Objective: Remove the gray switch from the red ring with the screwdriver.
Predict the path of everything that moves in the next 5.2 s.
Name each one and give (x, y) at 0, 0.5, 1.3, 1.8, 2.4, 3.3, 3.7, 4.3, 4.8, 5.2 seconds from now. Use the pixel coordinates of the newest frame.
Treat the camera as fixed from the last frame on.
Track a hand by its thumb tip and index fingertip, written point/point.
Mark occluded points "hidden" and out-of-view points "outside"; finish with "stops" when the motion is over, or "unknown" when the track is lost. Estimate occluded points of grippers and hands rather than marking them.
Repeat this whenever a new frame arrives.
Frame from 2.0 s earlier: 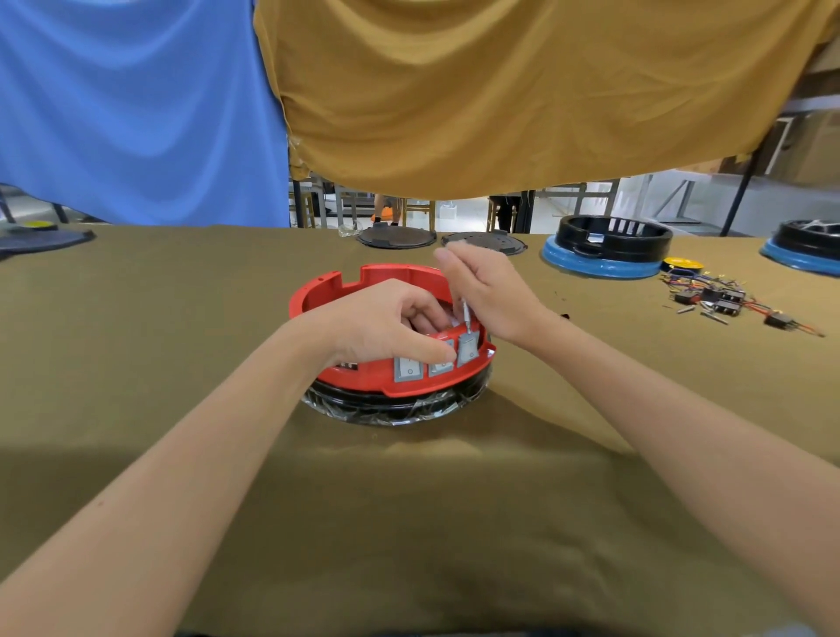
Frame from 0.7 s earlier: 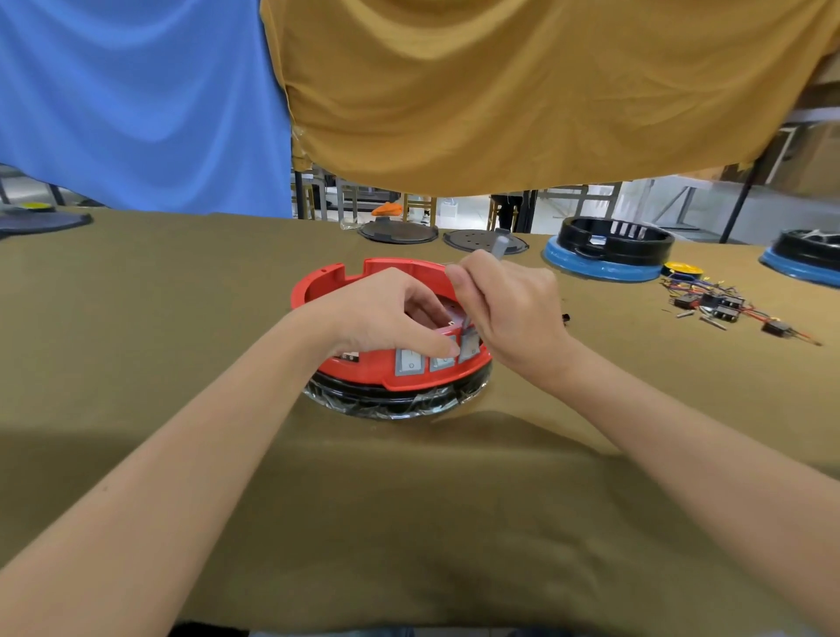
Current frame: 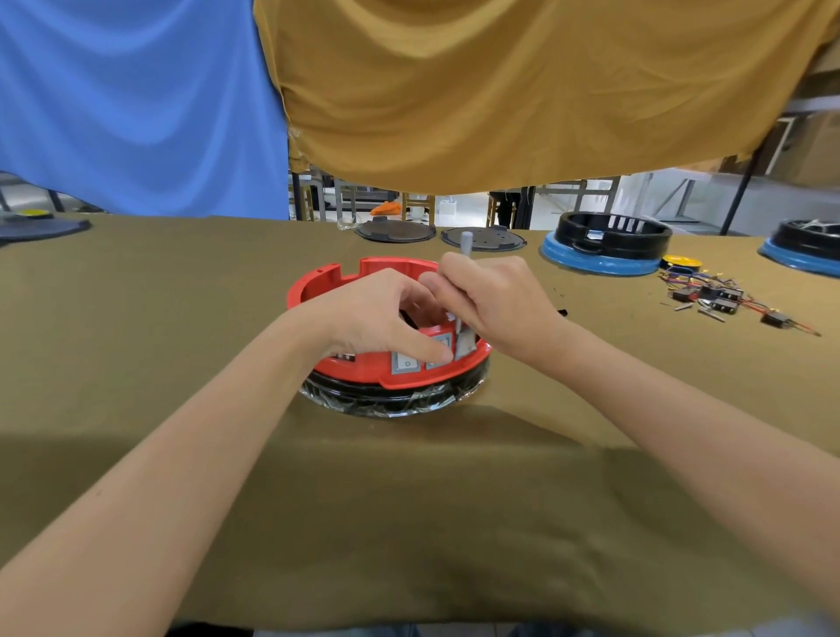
gray metal screwdriver: (462, 284) (446, 285) (466, 299) (455, 295) (475, 279) (443, 292) (522, 282) (516, 308) (503, 299) (500, 306)
left hand: (450, 350)/(453, 319) (448, 352)/(453, 317) (449, 354)/(456, 338) (449, 353)/(466, 335) (451, 354)/(450, 324) (446, 357)/(458, 318) (454, 354)/(462, 324) (457, 353)/(463, 329) (455, 354)/(461, 330) (443, 364)/(455, 336)
right hand: (429, 270)/(455, 289) (410, 266)/(440, 291) (434, 281)/(462, 304) (423, 284)/(456, 305) (439, 264)/(469, 291) (404, 275)/(434, 298) (499, 253)/(504, 286) (492, 303)/(491, 318) (488, 301)/(476, 306) (486, 302)/(483, 319)

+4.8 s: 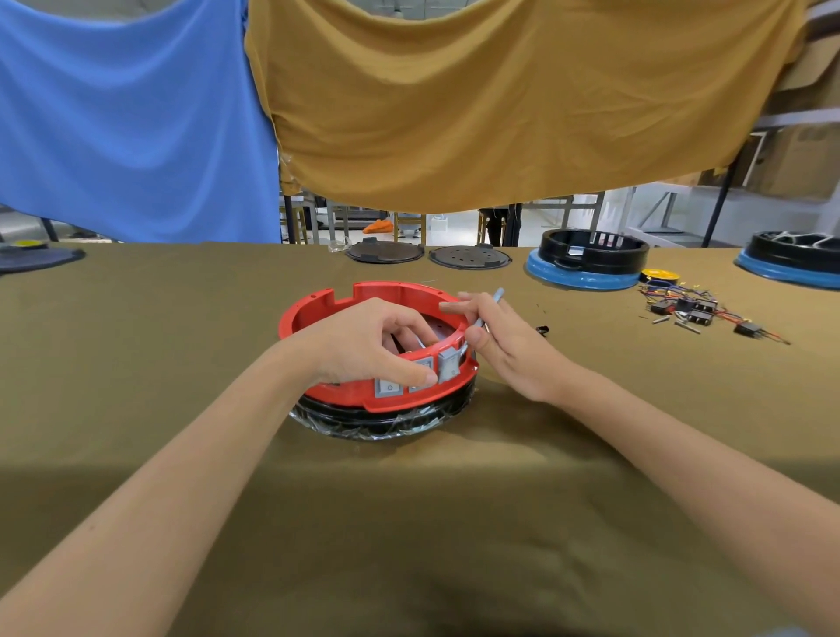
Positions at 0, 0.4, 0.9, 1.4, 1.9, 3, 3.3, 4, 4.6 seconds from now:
gray metal screwdriver: (482, 319) (477, 327) (479, 330) (479, 334) (487, 325) (492, 362) (486, 367) (482, 355) (462, 342)
gray rocker switch: (449, 364) (440, 376) stops
left hand: (436, 374)/(442, 350) (424, 384)/(435, 357) (423, 386)/(437, 356) (424, 388)/(434, 363) (424, 386)/(433, 359) (425, 387)/(434, 360) (425, 387)/(435, 362) (424, 386)/(436, 362) (426, 401)/(426, 363)
right hand: (466, 322)/(458, 326) (462, 325)/(464, 339) (458, 332)/(463, 345) (457, 330)/(465, 354) (459, 327)/(461, 341) (492, 372)/(510, 365) (470, 373)/(479, 361) (458, 369)/(441, 355) (452, 351)/(443, 344)

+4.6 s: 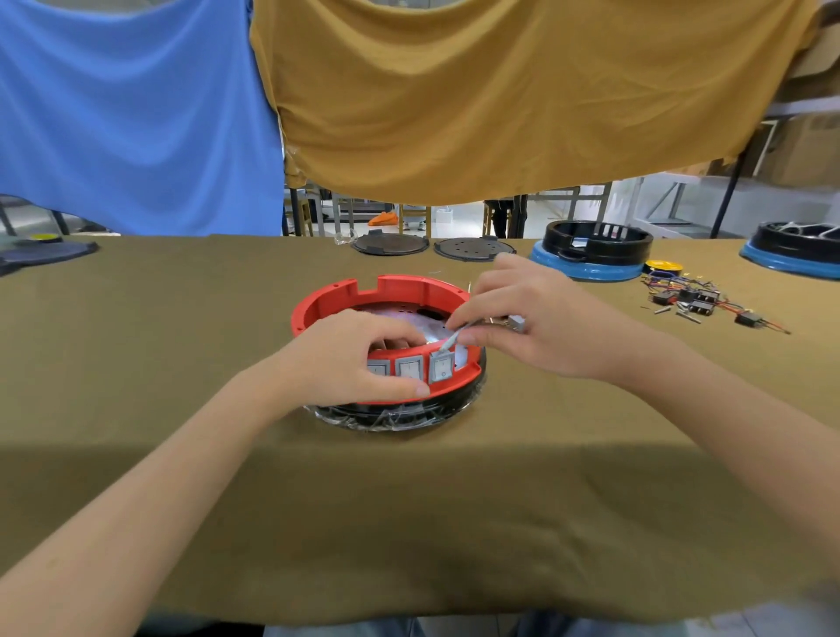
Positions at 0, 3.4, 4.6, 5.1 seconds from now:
gray metal screwdriver: (465, 328) (426, 356) (493, 316) (452, 313)
left hand: (430, 385)/(431, 350) (434, 388)/(439, 358) (427, 375)/(446, 343) (425, 374)/(443, 348)
right hand: (455, 337)/(446, 330) (421, 342)/(422, 348) (478, 336)/(474, 332) (446, 327)/(441, 334)

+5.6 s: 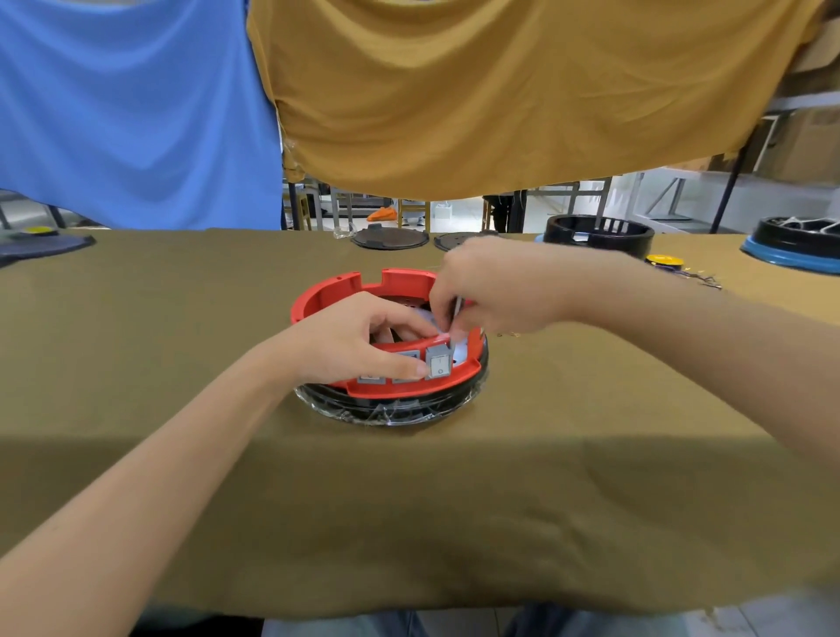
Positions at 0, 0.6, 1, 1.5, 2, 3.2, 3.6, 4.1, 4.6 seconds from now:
gray metal screwdriver: (458, 310) (469, 312) (494, 346) (481, 347) (465, 360) (476, 360) (475, 361) (461, 374) (467, 366)
right hand: (446, 334)/(443, 337) (451, 339)/(448, 333) (469, 355)/(473, 358) (451, 351)/(451, 303) (446, 354)/(455, 325) (460, 367)/(438, 334) (455, 362)/(438, 332) (464, 366)/(484, 370) (471, 359)/(488, 368)

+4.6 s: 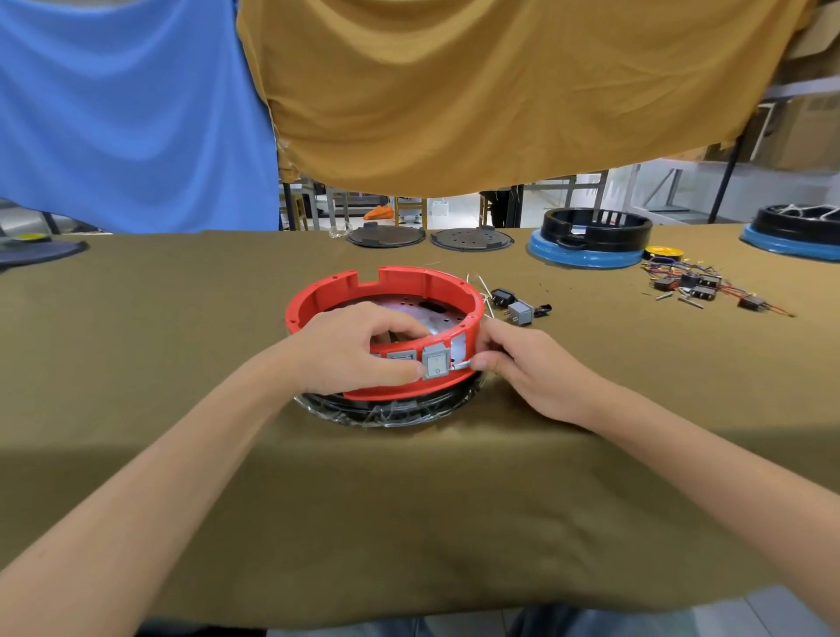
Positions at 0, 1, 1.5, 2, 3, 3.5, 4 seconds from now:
gray metal screwdriver: (466, 364) (448, 307) (427, 318) (414, 312) (419, 327) (420, 327) (430, 320)
left hand: (428, 364)/(443, 349) (415, 359)/(434, 344) (414, 358)/(429, 339) (419, 360)/(429, 347) (412, 358)/(427, 343) (413, 358)/(418, 350) (416, 357)/(437, 344)
right hand: (470, 357)/(488, 366) (435, 312)/(440, 312) (416, 316)/(422, 314) (396, 318)/(405, 313) (403, 338)/(411, 336) (407, 329)/(415, 330) (416, 332)/(424, 337)

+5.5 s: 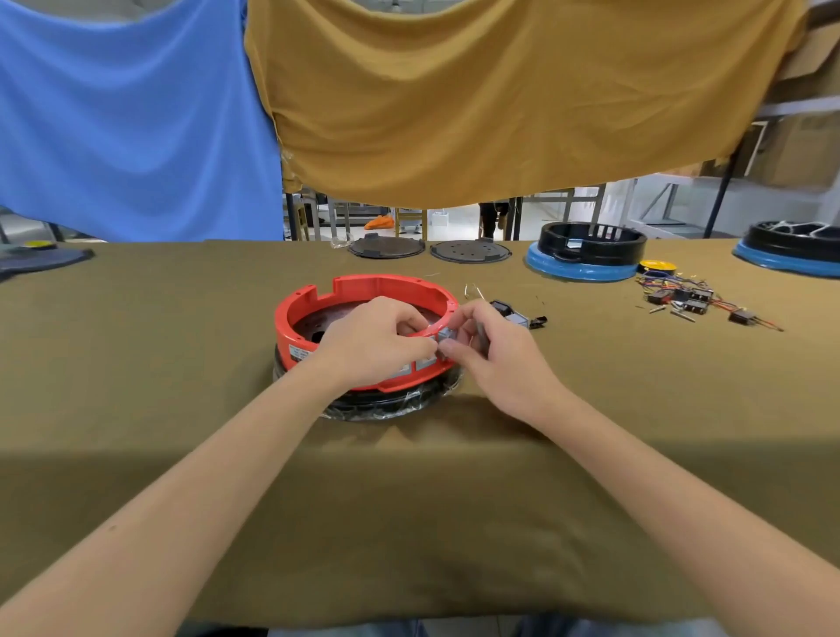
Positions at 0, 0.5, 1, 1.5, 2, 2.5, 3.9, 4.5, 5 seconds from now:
gray metal screwdriver: hidden (466, 328) (479, 332) (484, 325) (492, 335) (466, 381) (454, 358) (461, 354) (466, 350)
left hand: (439, 341)/(435, 341) (436, 336)/(439, 334) (437, 338)/(438, 330) (438, 341)/(439, 330) (447, 344)/(431, 336) (440, 356)/(452, 343) (434, 354)/(450, 346) (427, 354)/(438, 357) (428, 357)/(443, 354)
right hand: (440, 345)/(448, 330) (432, 344)/(453, 333) (438, 358)/(457, 345) (456, 329)/(468, 336) (497, 323)/(492, 329) (461, 384)/(459, 365) (457, 380)/(465, 385) (440, 361)/(445, 373) (470, 344)/(488, 373)

